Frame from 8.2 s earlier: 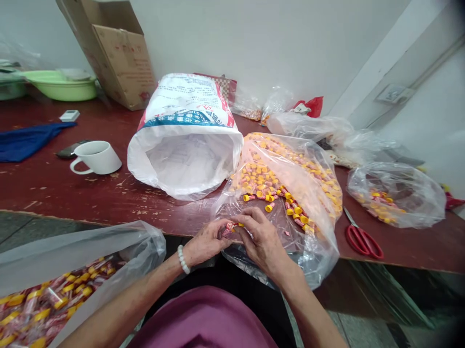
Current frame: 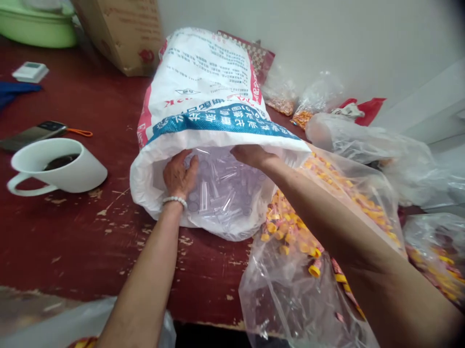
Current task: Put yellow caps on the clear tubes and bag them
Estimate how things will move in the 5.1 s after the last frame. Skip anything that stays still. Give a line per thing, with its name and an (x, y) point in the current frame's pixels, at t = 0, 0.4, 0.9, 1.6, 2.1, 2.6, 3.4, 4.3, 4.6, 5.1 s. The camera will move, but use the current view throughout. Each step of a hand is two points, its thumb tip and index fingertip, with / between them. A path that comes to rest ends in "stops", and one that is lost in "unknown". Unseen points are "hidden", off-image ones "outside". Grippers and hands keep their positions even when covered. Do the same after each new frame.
white printed woven sack: (212, 130) (220, 139) (232, 156) stops
pair of clear plastic tubes: hidden hidden hidden hidden hidden hidden (258, 338) outside outside (275, 338)
yellow cap with pink stem: hidden hidden hidden hidden hidden (318, 277) outside (284, 339) (286, 337) (282, 324)
left hand: (194, 156)/(192, 150) (191, 175)/(196, 166) (179, 204)/(199, 195) (178, 198)/(196, 194) (188, 200)/(202, 200) (184, 210)/(199, 205) outside/(277, 322) outside/(287, 340) outside/(290, 336) outside/(285, 323)
right hand: (232, 153)/(225, 148) (290, 211)/(279, 203) (336, 286)/(320, 267) (317, 268)/(301, 254) (329, 272)/(325, 256) (326, 279)/(320, 263) outside (304, 250)/(308, 243) (318, 258)/(315, 247) (318, 266)/(314, 254)

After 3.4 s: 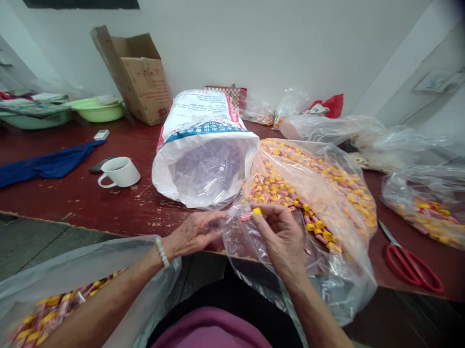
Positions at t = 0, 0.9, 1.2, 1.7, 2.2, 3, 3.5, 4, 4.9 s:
pair of clear plastic tubes: (217, 223) (235, 242) (238, 245) (238, 243) (248, 253) (233, 264) (126, 279) hidden hidden
yellow cap with pink stem: (254, 214) (237, 233) (241, 236) (243, 235) (239, 238) (232, 242) (118, 273) hidden hidden
yellow cap with pink stem: hidden hidden hidden (281, 213) (260, 248) (182, 258) (133, 265) hidden hidden
left hand: (223, 230)/(229, 220) (245, 247)/(243, 239) (249, 249)/(247, 240) (249, 247)/(247, 238) (260, 259)/(262, 255) (249, 259)/(251, 253) (150, 271)/(146, 271) (100, 280)/(98, 292) (201, 178)/(206, 176)
right hand: (257, 216)/(261, 210) (272, 206)/(276, 201) (282, 209)/(281, 203) (280, 212)/(279, 207) (260, 251)/(261, 237) (228, 282)/(234, 234) (227, 256)/(230, 223) (286, 218)/(280, 206) (289, 218)/(279, 213)

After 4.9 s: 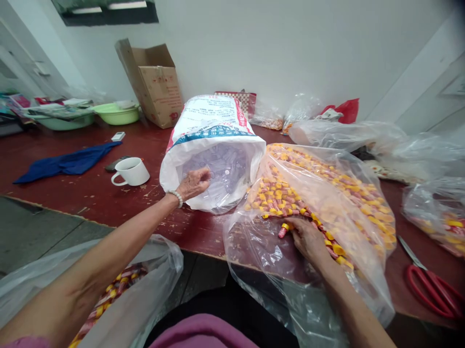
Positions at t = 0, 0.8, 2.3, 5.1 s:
pair of clear plastic tubes: (206, 176) (218, 207) (247, 256) hidden
yellow cap with pink stem: (284, 229) (282, 225) (254, 256) hidden
left hand: (205, 181)/(210, 180) (224, 212)/(223, 209) (261, 270)/(259, 256) (141, 244)/(142, 241)
right hand: (294, 227)/(283, 221) (285, 224)/(287, 221) (258, 234)/(259, 228) (260, 214)/(273, 205)

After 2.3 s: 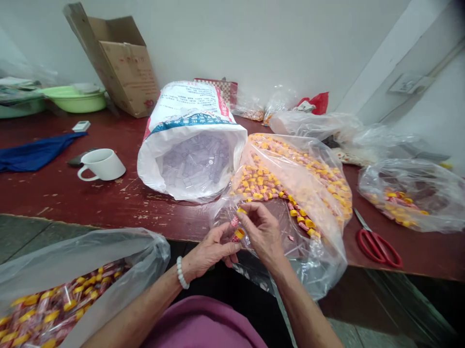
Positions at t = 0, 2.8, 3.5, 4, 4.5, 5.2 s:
pair of clear plastic tubes: hidden hidden hidden hidden (220, 201) (215, 245)
yellow cap with pink stem: hidden hidden hidden (273, 199) (261, 203) (227, 230)
left hand: (245, 244)/(244, 234) (123, 236)/(123, 233) (210, 179)/(216, 175) (209, 178)/(218, 179) (223, 205)/(227, 197) (227, 239)/(228, 238)
right hand: (241, 214)/(243, 209) (244, 199)/(255, 189) (247, 207)/(244, 199) (270, 199)/(271, 199) (261, 206)/(262, 206) (220, 255)/(228, 227)

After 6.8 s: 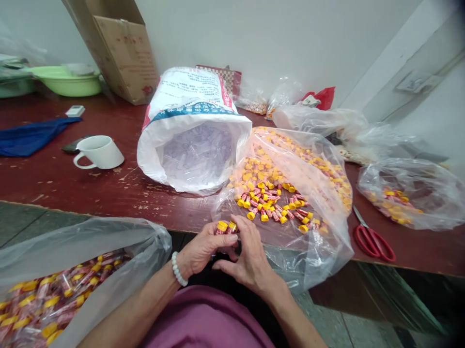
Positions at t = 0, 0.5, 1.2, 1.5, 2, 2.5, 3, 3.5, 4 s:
pair of clear plastic tubes: (224, 238) (143, 245) (61, 281) (34, 300) hidden hidden hidden hidden hidden
yellow cap with pink stem: (222, 227) (139, 237) hidden hidden hidden hidden hidden hidden hidden
yellow cap with pink stem: (232, 227) (152, 233) hidden hidden hidden hidden hidden hidden hidden
pair of clear plastic tubes: hidden hidden hidden hidden hidden hidden hidden (188, 190) (213, 242)
yellow cap with pink stem: hidden hidden hidden hidden hidden hidden hidden (259, 214) (221, 228)
left hand: (240, 239)/(238, 237) (163, 240)/(158, 228) (74, 261)/(80, 258) (48, 271)/(65, 264) (50, 272)/(37, 268) (192, 177)/(196, 170) (197, 180)/(202, 173) (194, 194)/(197, 186) (230, 257)/(226, 233)
right hand: (217, 261)/(234, 218) (239, 227)/(245, 207) (255, 218)/(260, 213) (252, 218)/(258, 214) (254, 216)/(261, 210) (256, 215)/(261, 211) (254, 216)/(261, 213) (260, 217)/(260, 207) (225, 227)/(223, 220)

